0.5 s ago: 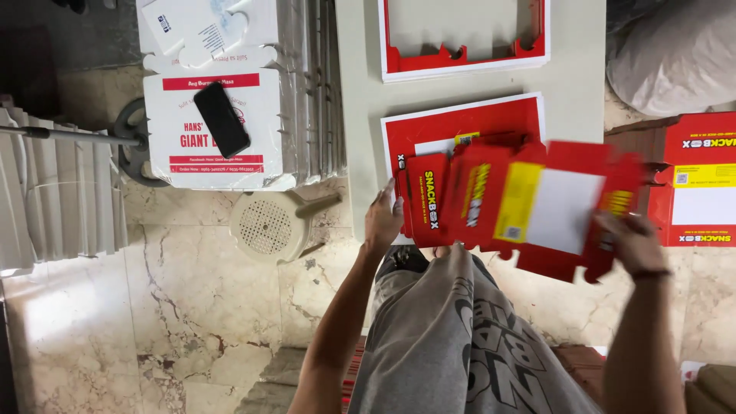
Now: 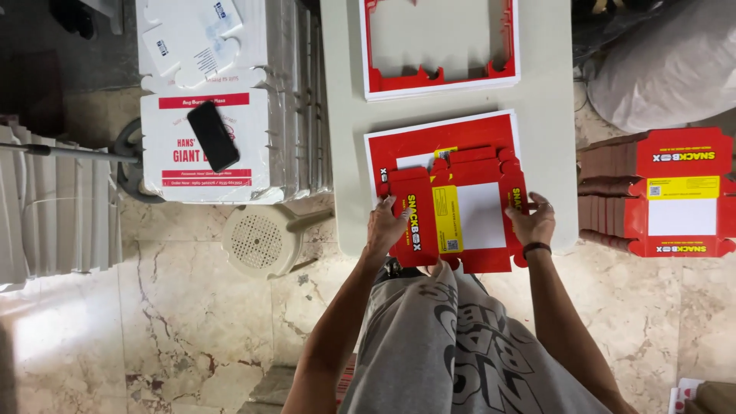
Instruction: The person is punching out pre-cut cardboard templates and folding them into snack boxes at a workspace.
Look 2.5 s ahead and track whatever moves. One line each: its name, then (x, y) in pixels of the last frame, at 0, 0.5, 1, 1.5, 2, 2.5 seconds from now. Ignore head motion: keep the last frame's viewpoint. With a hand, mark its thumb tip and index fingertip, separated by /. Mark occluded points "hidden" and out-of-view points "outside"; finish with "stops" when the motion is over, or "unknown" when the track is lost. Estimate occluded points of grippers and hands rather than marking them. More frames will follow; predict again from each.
red Snackbox cardboard template: (462, 215) (462, 212) (486, 223) (477, 191) (429, 143) outside
left hand: (410, 210)/(396, 197) (418, 213)/(401, 200) (378, 214)/(358, 192) (401, 185)/(399, 157) (331, 160)/(330, 149) outside
right hand: (506, 211)/(526, 199) (507, 207)/(524, 201) (537, 227)/(535, 219) (575, 191)/(547, 193) (493, 161)/(497, 143) (217, 31)/(226, 34)

